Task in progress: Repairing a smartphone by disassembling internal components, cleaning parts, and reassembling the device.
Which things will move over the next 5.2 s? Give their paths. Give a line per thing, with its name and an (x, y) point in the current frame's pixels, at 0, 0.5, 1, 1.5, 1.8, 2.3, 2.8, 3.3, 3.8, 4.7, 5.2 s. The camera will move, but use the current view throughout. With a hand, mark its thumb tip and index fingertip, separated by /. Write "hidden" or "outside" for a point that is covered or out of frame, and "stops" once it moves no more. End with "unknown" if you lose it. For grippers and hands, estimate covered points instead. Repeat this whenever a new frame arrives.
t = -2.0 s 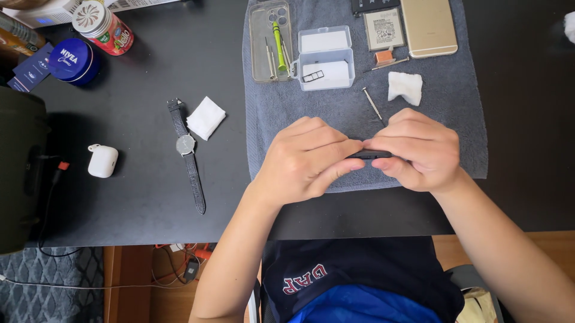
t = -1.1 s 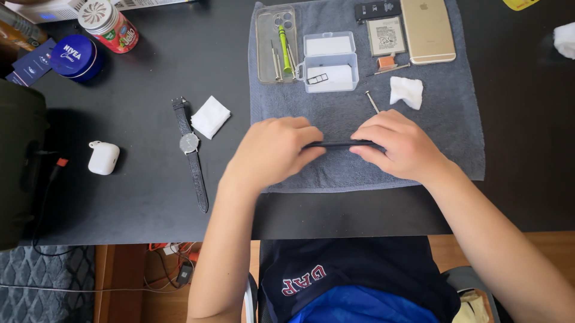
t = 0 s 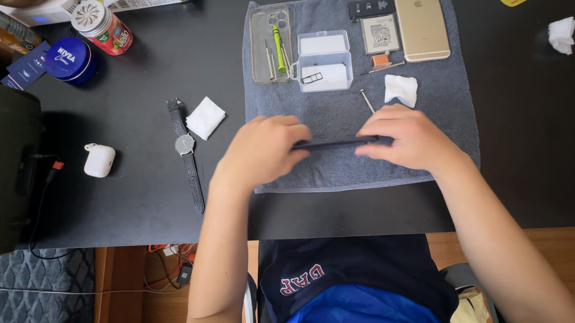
black OPPO smartphone: (336, 143) (353, 126) (339, 134) (344, 130) (344, 132) (344, 131) (345, 131) (345, 130) (342, 132) (332, 135) (331, 136)
black SIM card tray: (312, 78) (312, 78) (312, 78) (312, 78) (312, 78) (312, 78) (312, 78) (314, 76) (315, 90) (310, 121) (309, 121)
left hand: (303, 153)/(306, 145) (328, 150)/(328, 132) (331, 138)/(335, 119) (306, 140)/(313, 126) (310, 144)/(307, 140) (313, 142)/(298, 144) (309, 143)/(307, 144) (308, 142)/(308, 144) (311, 143)/(307, 144) (310, 146)/(310, 144) (310, 145)/(311, 141)
right hand: (359, 148)/(357, 140) (386, 115)/(390, 103) (341, 156)/(342, 147) (371, 130)/(371, 121) (371, 136)/(373, 124) (334, 78)/(341, 88) (318, 78)/(316, 74) (320, 76)/(318, 74) (320, 91)/(322, 95) (317, 113)/(317, 116) (319, 116)/(316, 119)

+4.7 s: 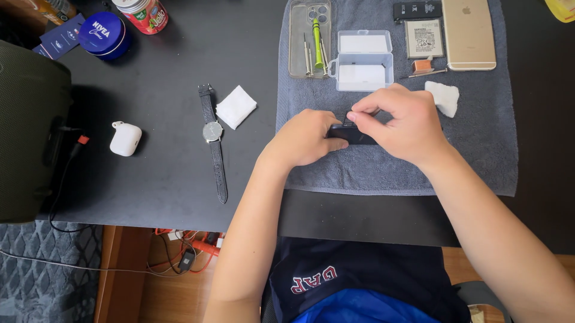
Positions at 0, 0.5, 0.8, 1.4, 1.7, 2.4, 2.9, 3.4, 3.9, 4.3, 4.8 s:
black OPPO smartphone: (365, 135) (363, 136) (371, 136) (374, 135) (373, 135) (364, 136) (363, 136) (360, 135) (368, 131) (381, 116) (370, 136)
black SIM card tray: (349, 118) (350, 117) (357, 111) (359, 98) (357, 114) (347, 121) (347, 122) hidden hidden hidden hidden
left hand: (340, 144)/(340, 142) (340, 143)/(341, 140) (341, 144)/(342, 140) (347, 143)/(331, 141) (341, 142)/(340, 141) (340, 143)/(342, 137) (339, 142)/(342, 137) (339, 142)/(342, 138) (339, 144)/(338, 141) (350, 115)/(349, 85) (349, 125)/(352, 90)
right hand: (356, 111)/(357, 114) (359, 113)/(357, 116) (360, 106)/(359, 110) (367, 102)/(383, 81) (362, 104)/(362, 106) (353, 109)/(346, 116) (354, 110)/(351, 117) (356, 117)/(351, 124) (354, 135)/(346, 122) (384, 92)/(396, 56) (382, 102)/(376, 86)

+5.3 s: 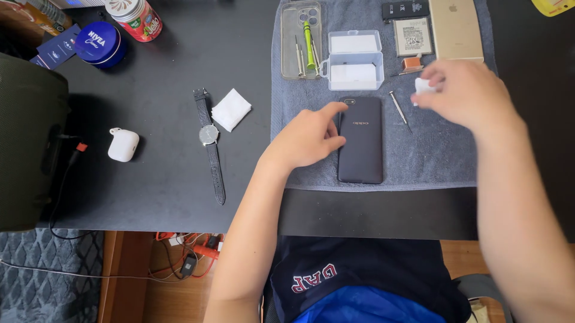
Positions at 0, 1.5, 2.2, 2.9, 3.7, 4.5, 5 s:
black OPPO smartphone: (361, 140) (361, 140) (361, 140) (361, 140) (362, 141) (346, 143) (352, 148)
crumpled white wipe: (425, 88) (358, 177) (365, 138) (366, 139) (387, 116) (359, 136) (362, 128)
left hand: (338, 140)/(347, 110) (330, 139)/(330, 132) (330, 138)/(330, 131) (329, 138)/(330, 131) (339, 139)/(343, 120) (353, 127)/(329, 104) (342, 142)/(332, 111)
right hand: (415, 101)/(421, 81) (372, 175)/(363, 181) (371, 143)/(369, 139) (375, 140)/(369, 141) (395, 119)/(384, 115) (370, 132)/(357, 134) (373, 132)/(362, 134)

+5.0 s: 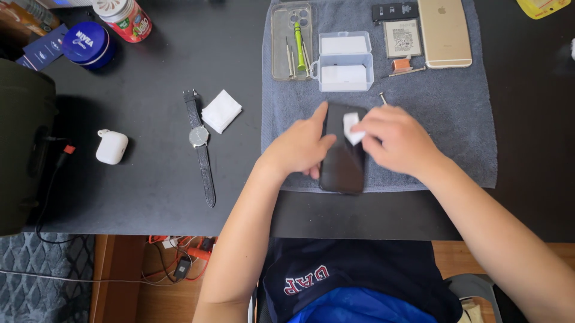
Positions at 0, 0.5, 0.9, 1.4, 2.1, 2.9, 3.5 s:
black OPPO smartphone: (343, 149) (353, 150) (353, 150) (356, 150) (356, 138) stops
crumpled white wipe: (354, 128) (417, 82) (414, 98) (419, 102) (420, 94) stops
left hand: (333, 142)/(324, 111) (324, 142)/(328, 99) (340, 143)/(333, 96) (350, 203)/(348, 118) (313, 130)/(304, 131) stops
right hand: (365, 132)/(354, 134) (424, 93)/(427, 90) (435, 107)/(423, 97) (441, 103)/(424, 102) (470, 71)/(470, 74) (437, 92)/(434, 93) (436, 92)/(433, 93)

